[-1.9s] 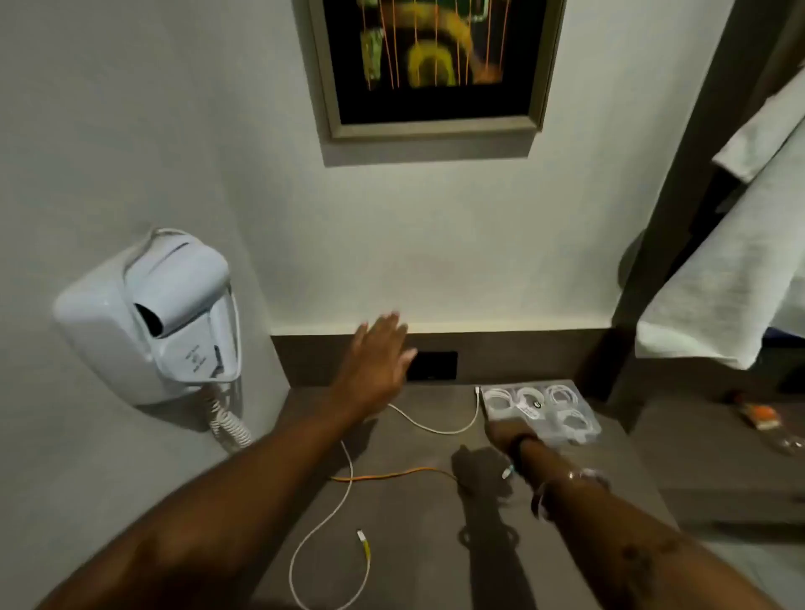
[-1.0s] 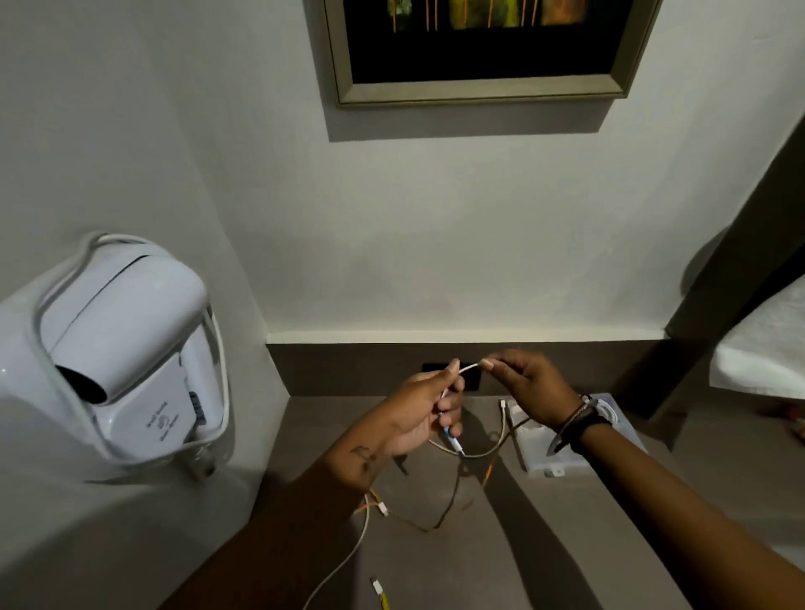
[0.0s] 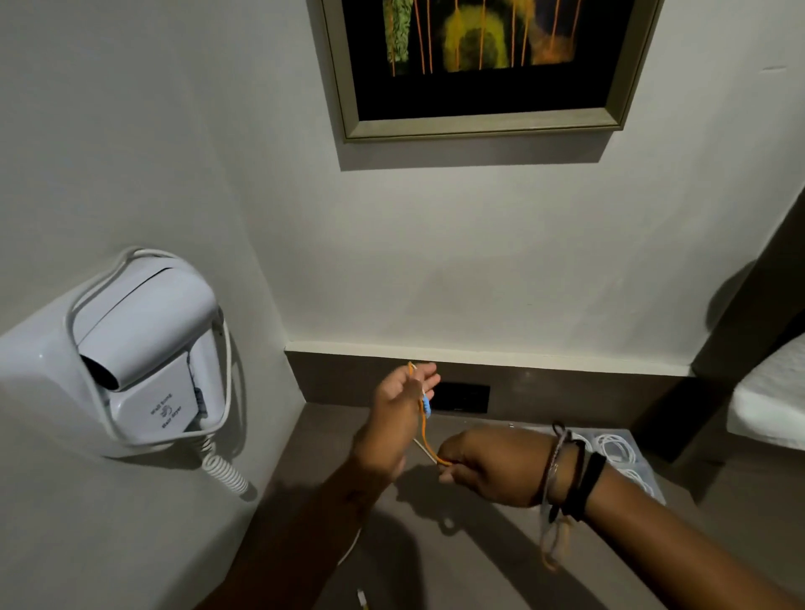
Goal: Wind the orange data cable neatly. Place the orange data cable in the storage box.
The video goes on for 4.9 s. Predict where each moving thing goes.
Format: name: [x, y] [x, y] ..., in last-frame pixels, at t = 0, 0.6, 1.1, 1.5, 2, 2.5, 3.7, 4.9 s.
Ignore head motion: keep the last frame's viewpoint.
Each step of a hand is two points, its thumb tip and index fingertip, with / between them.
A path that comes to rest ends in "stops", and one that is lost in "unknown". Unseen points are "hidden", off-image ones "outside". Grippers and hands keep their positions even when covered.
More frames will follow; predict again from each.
orange data cable: [425, 434] [430, 386] [416, 426] [444, 404] [451, 452] [477, 445] [581, 515] [599, 512]
clear plastic storage box with hinged lid: [606, 463] [606, 463] [606, 463] [606, 463] [606, 463] [606, 463] [606, 463] [604, 445]
left hand: [423, 377]/[444, 377] [438, 384]/[452, 408] [412, 362]/[430, 375] [435, 370]/[442, 403] [462, 396]/[467, 446] [454, 397]/[472, 428] [562, 455]/[571, 463] [557, 431]/[557, 426]
right hand: [439, 455]/[451, 463] [436, 429]/[443, 434] [426, 463]/[441, 477] [467, 389]/[456, 393] [460, 416]/[461, 411] [466, 408]/[468, 414] [576, 498]/[574, 504] [606, 513]/[609, 513]

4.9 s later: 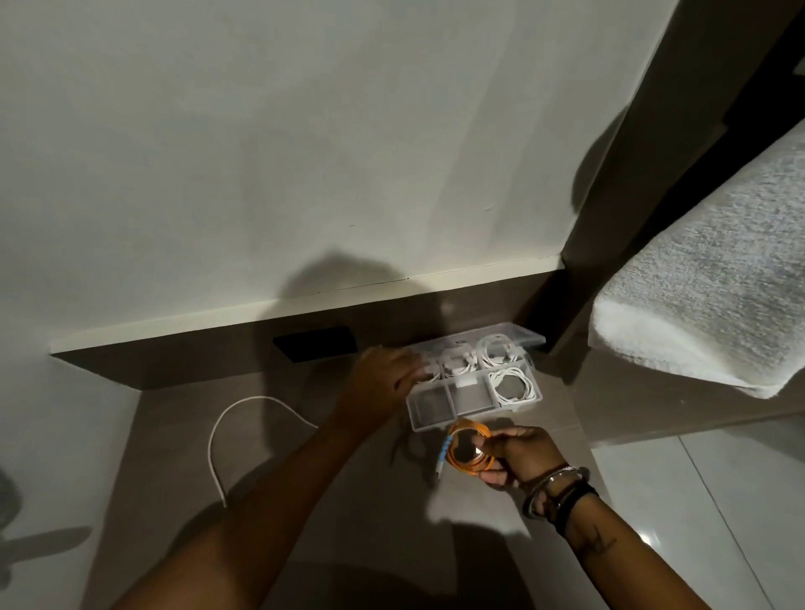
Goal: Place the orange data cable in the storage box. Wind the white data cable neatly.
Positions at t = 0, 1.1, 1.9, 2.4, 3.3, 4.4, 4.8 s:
orange data cable: [468, 448] [420, 401] [425, 404] stops
white data cable: [221, 415] [221, 415] [221, 415] [221, 415] [236, 406] [345, 557] [239, 345]
clear plastic storage box with hinged lid: [473, 371] [463, 353] [460, 361] [462, 373] [436, 422] stops
left hand: [420, 371]/[423, 360] [407, 327]/[404, 316] [410, 345]/[408, 330] [408, 382]/[408, 375] [248, 456]/[255, 445] [162, 395]/[176, 411] [39, 388]/[60, 444]
right hand: [475, 447]/[477, 448] [429, 397]/[434, 394] [443, 398]/[445, 393] [439, 442]/[449, 436] [343, 424]/[355, 425] [137, 491]/[164, 471] [176, 433]/[182, 436]

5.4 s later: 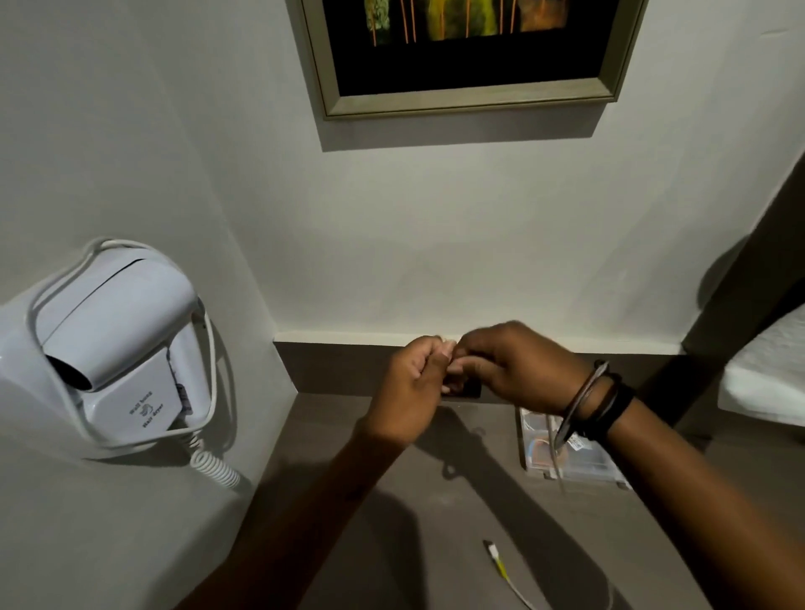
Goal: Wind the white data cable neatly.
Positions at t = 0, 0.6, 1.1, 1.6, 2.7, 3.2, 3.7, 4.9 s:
white data cable: [552, 455] [441, 395] [405, 368] [446, 375] [425, 387] [427, 392] [454, 402] [462, 420]
left hand: [446, 344]/[451, 373] [440, 357]/[451, 381] [400, 324]/[417, 344] [440, 340]/[443, 383] [401, 338]/[419, 387] [394, 358]/[415, 379] [435, 369]/[448, 386] [441, 380]/[443, 422]
right hand: [450, 362]/[455, 370] [451, 374]/[457, 386] [431, 419]/[437, 434] [452, 341]/[438, 341] [443, 390]/[422, 387] [438, 396]/[423, 410] [466, 396]/[457, 390] [468, 398]/[459, 413]

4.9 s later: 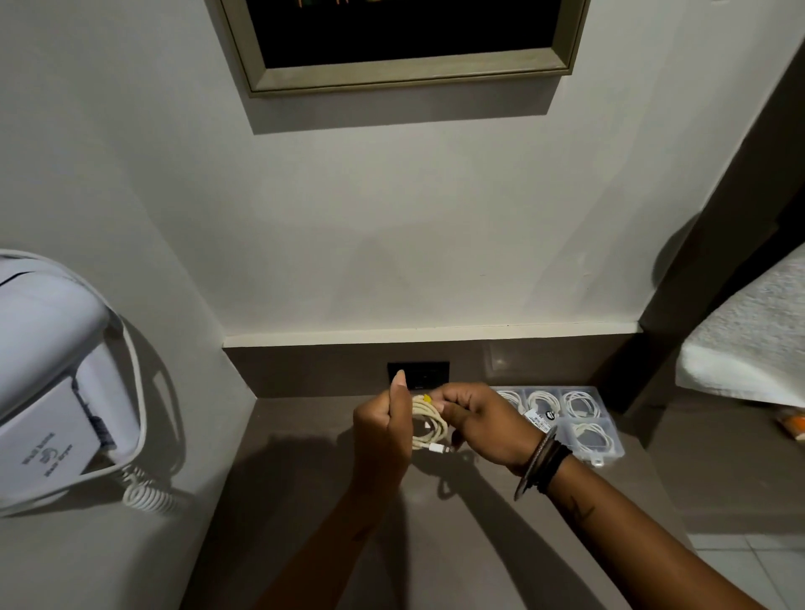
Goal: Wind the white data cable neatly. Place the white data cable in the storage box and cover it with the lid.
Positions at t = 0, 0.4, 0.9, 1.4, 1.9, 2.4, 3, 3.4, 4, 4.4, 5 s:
white data cable: [428, 424] [429, 440] [438, 440] [433, 441] [436, 451] [435, 467] [446, 472] [468, 453] [521, 451] [570, 460] [571, 457]
left hand: [403, 383]/[408, 427] [404, 395]/[420, 438] [413, 398]/[431, 440] [417, 402]/[434, 443] [416, 401]/[423, 449] [421, 412]/[421, 458] [429, 414]/[427, 464] [445, 407]/[455, 448] [500, 403]/[506, 450] [545, 418]/[551, 454] [516, 441]/[525, 467]
right hand: [432, 399]/[424, 416] [434, 429]/[412, 433] [432, 450]/[431, 460] [435, 437]/[418, 402] [442, 429]/[429, 423] [440, 433]/[421, 455] [434, 458]/[419, 464] [449, 485]/[449, 450] [532, 449]/[520, 452] [585, 465]/[580, 471] [587, 463]/[582, 465]

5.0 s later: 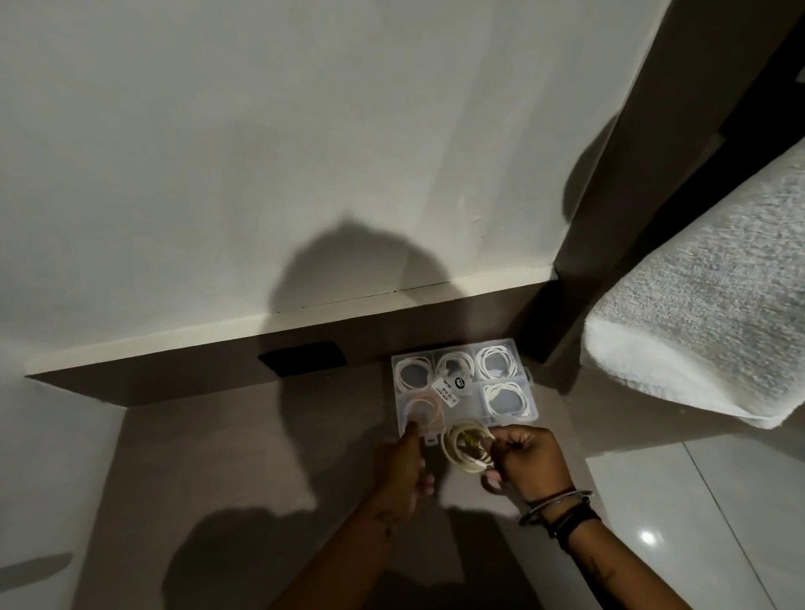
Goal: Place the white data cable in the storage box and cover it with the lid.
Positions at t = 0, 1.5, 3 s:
white data cable: [468, 447] [462, 409] [463, 413]
left hand: [418, 422]/[429, 449] [417, 351]/[430, 375] [417, 439]/[410, 455]
right hand: [489, 445]/[481, 452] [478, 428]/[476, 410] [511, 435]/[509, 424]

